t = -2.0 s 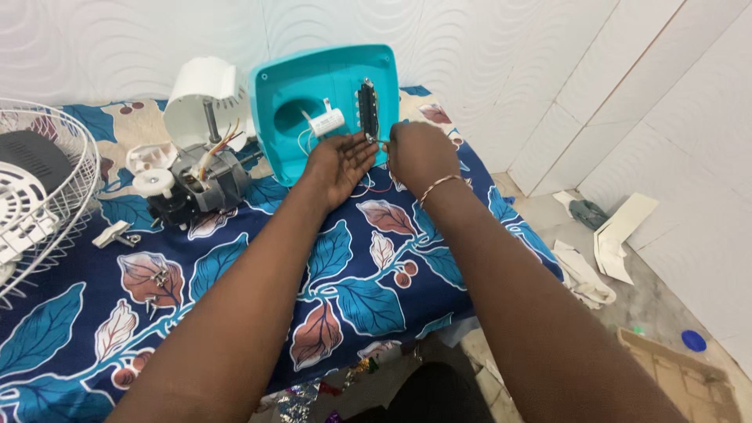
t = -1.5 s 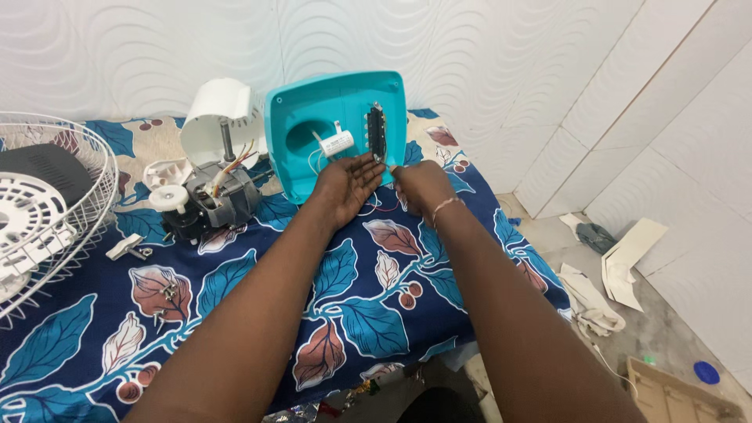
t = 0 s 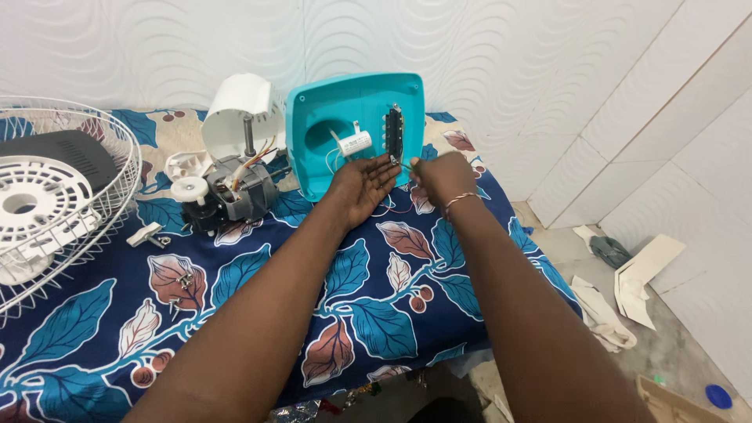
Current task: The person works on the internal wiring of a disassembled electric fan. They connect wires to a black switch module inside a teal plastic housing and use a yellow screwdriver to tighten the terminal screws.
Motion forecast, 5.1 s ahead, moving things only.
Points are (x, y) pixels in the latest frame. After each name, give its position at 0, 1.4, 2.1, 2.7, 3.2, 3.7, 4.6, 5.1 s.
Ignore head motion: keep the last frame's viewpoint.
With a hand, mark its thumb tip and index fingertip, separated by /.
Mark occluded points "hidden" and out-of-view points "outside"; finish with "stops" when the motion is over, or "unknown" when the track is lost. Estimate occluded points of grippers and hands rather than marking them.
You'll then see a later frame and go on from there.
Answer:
right hand: (412, 159)/(419, 175) (409, 164)/(422, 162) (416, 163)/(419, 159) (409, 163)/(413, 176) (415, 159)/(419, 153) (415, 169)/(425, 173) (414, 169)/(426, 160) (407, 157)/(424, 150)

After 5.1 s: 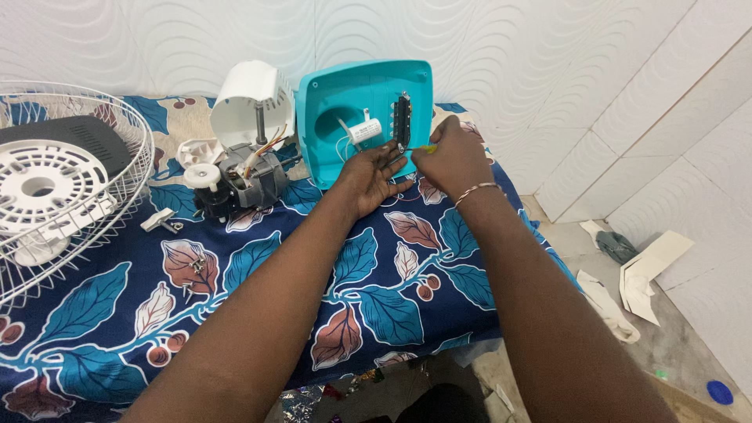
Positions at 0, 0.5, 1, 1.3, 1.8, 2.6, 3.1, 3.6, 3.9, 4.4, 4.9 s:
yellow screwdriver: (427, 149) (415, 163) (435, 160) (435, 160) (435, 157) (422, 157) (418, 147) (424, 146) (418, 148) (422, 150) (428, 149)
right hand: (419, 149)/(436, 142) (423, 145)/(438, 161) (427, 160)/(440, 160) (428, 161)/(442, 159) (428, 158)/(441, 158) (421, 156)/(439, 153) (420, 140)/(437, 151) (423, 143)/(437, 141) (421, 146)/(439, 155) (425, 144)/(438, 152) (424, 148)/(437, 148)

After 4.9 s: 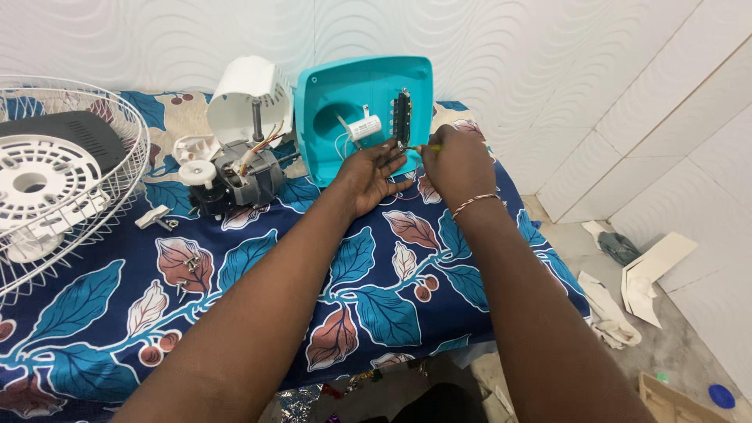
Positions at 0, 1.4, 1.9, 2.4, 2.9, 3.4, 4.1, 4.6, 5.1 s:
yellow screwdriver: (428, 148) (449, 180) (437, 185) (435, 181) (444, 182) (449, 190) hidden hidden hidden
black wire: hidden (396, 166) (393, 175) (388, 187) (388, 187) (388, 187) (388, 187) (403, 172) (397, 167)
left hand: (384, 145)/(399, 140) (384, 149)/(401, 147) (334, 154)/(353, 154) (332, 211)/(343, 191) (339, 222)/(333, 193) (333, 217)/(328, 209) (354, 190)/(343, 183) (403, 164)/(398, 159) (400, 157)/(393, 153)
right hand: (424, 147)/(437, 147) (447, 179)/(458, 177) (443, 193)/(438, 194) (425, 193)/(431, 196) (450, 185)/(455, 179) (439, 183)/(441, 168) (420, 188)/(420, 179) (421, 178)/(419, 170) (422, 173)/(422, 167)

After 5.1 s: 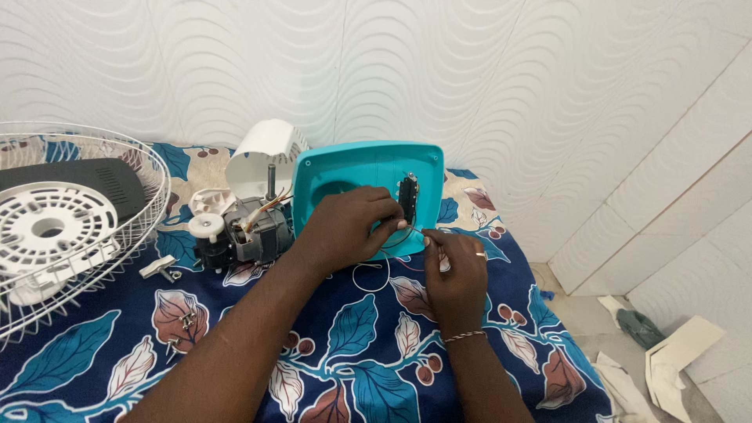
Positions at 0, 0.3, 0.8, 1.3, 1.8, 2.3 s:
left hand: (405, 226)/(398, 221) (411, 227)/(400, 226) (411, 216)/(405, 209) (390, 192)/(391, 183) (415, 225)/(412, 201) (418, 240)/(421, 215)
right hand: (427, 242)/(426, 235) (424, 241)/(425, 229) (416, 216)/(420, 204) (432, 186)/(438, 185) (422, 204)/(426, 198) (420, 205)/(424, 201)

